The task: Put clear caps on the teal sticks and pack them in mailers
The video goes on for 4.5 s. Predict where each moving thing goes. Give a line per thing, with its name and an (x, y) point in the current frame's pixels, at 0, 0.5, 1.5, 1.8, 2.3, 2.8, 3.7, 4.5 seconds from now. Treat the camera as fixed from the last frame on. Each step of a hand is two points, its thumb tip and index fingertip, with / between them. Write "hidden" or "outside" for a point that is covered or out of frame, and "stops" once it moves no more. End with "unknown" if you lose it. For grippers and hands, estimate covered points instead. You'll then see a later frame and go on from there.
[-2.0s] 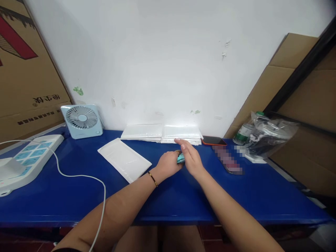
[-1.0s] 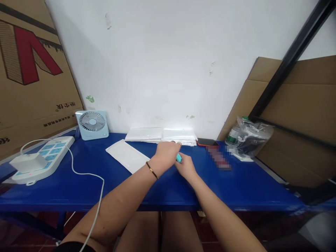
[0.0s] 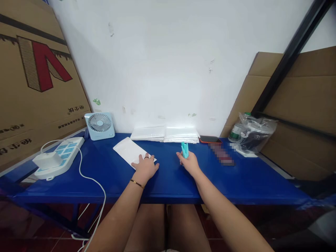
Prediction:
white bubble mailer: (134, 153) (145, 167) (160, 166) (164, 166) (162, 167) (157, 168) (156, 169) (158, 166)
bundle of teal sticks: (185, 151) (188, 153) (186, 158) (189, 161) (194, 165) (187, 165) (186, 167) hidden
left hand: (158, 164)/(154, 157) (158, 177)/(149, 155) (166, 175)/(168, 158) (172, 174)/(173, 159) (177, 176)/(175, 159) (177, 178)/(176, 159) (180, 180)/(178, 158) (169, 182)/(185, 165)
right hand: (178, 153)/(181, 158) (191, 157)/(192, 157) (193, 156)/(192, 157) (192, 158)/(191, 159) (204, 148)/(198, 147) (191, 173)/(185, 153) (187, 171)/(182, 157) (186, 171)/(179, 161)

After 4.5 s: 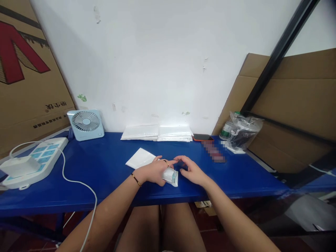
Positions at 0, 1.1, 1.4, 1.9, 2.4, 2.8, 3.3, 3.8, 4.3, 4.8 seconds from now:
white bubble mailer: (152, 167) (162, 166) (162, 173) (160, 180) (154, 157) (155, 151) (174, 129) stops
white bubble mailer: (140, 131) (140, 131) (140, 131) (140, 131) (140, 131) (140, 131) (140, 131) (140, 131) (141, 131) (154, 142)
left hand: (164, 183)/(179, 164) (157, 169)/(156, 169) (156, 184)/(155, 186) (156, 206)/(160, 201) (172, 166)/(170, 167) (172, 158)/(171, 160) (155, 136)/(151, 127) (145, 138)/(143, 137) (140, 136)/(140, 137) (134, 132)/(140, 131)
right hand: (181, 171)/(174, 160) (181, 168)/(177, 168) (179, 180)/(179, 182) (175, 196)/(173, 194) (176, 165)/(173, 164) (176, 155)/(174, 157) (188, 122)/(187, 123) (185, 124)/(186, 125) (153, 129)/(156, 129) (167, 147)/(168, 142)

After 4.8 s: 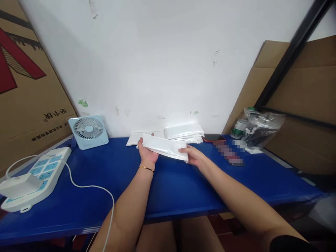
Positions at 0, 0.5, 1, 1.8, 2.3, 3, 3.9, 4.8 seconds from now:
white bubble mailer: (164, 147) (170, 153) (170, 145) (149, 135) (151, 120) (133, 164) stops
bundle of teal sticks: hidden hidden (189, 161) (182, 160) (175, 166) (188, 166) (183, 172) (183, 172)
left hand: (142, 137)/(148, 135) (156, 134)/(155, 135) (163, 120)/(160, 124) (132, 106)/(132, 111) (162, 125)/(151, 115) (184, 178)/(182, 159) (179, 158)/(176, 160) (174, 159)/(172, 161)
right hand: (179, 151)/(179, 145) (190, 162)/(186, 151) (185, 174)/(180, 150) (184, 160)/(184, 160) (179, 169)/(179, 159) (206, 173)/(194, 158) (190, 154)/(191, 155) (193, 158)/(193, 158)

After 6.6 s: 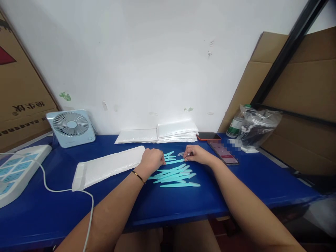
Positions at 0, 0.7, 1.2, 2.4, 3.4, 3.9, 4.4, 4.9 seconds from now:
left hand: (164, 164)/(161, 164) (169, 167)/(166, 168) (167, 161)/(163, 162) (160, 162)/(159, 161) (167, 170)/(164, 170) (172, 171)/(168, 168) (161, 162)/(159, 162) (168, 171)/(165, 172)
right hand: (185, 160)/(185, 159) (182, 165)/(183, 163) (186, 164)/(185, 160) (188, 159)/(189, 158) (179, 171)/(180, 169) (190, 170)/(190, 167) (188, 158)/(190, 158) (183, 172)/(183, 169)

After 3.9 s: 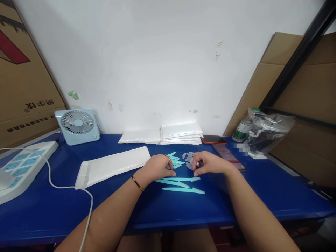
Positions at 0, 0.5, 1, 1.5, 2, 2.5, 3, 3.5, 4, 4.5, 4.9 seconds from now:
white bubble mailer: (113, 165) (113, 165) (113, 165) (113, 165) (113, 165) (113, 165) (113, 165) (113, 165) (123, 163) (111, 166) (110, 165)
bundle of teal sticks: (174, 162) (174, 162) (174, 162) (174, 162) (174, 162) (174, 162) (174, 162) (174, 164) (182, 179) (174, 179) (174, 179)
teal stick: (183, 190) (183, 190) (183, 190) (183, 190) (179, 162) (174, 151) (175, 152) (179, 143) (167, 152) stops
clear plastic cap: hidden hidden hidden hidden (190, 159) (193, 148) (188, 151) (191, 143) (177, 152) stops
left hand: (176, 174)/(172, 170) (164, 163)/(162, 164) (171, 173)/(168, 174) (180, 185)/(176, 177) (174, 165)/(170, 167) (167, 148)/(166, 154) (168, 150)/(167, 155) (174, 158)/(170, 146) (185, 194)/(182, 169) (155, 164)/(151, 157) (170, 167)/(169, 170)
right hand: (194, 174)/(194, 170) (192, 162)/(194, 162) (187, 175)/(187, 173) (192, 158)/(193, 159) (192, 162)/(187, 157) (197, 148)/(195, 145) (192, 154)/(188, 149) (194, 146)/(193, 143) (178, 152)/(177, 150) (190, 155)/(191, 155) (190, 154)/(191, 154)

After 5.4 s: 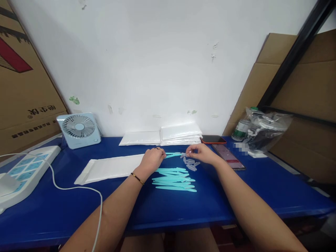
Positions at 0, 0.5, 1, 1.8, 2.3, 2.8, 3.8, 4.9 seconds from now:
left hand: (165, 154)/(164, 158) (166, 155)/(166, 154) (170, 165)/(167, 166) (167, 157)/(166, 158) (168, 166)/(166, 167) (163, 155)/(162, 156) (168, 171)/(167, 172) (171, 169)/(171, 166)
right hand: (187, 155)/(187, 156) (181, 152)/(180, 152) (192, 155)/(191, 156) (182, 157)/(180, 159) (186, 155)/(184, 156) (184, 153)/(182, 154) (188, 163)/(186, 163) (194, 158)/(192, 156)

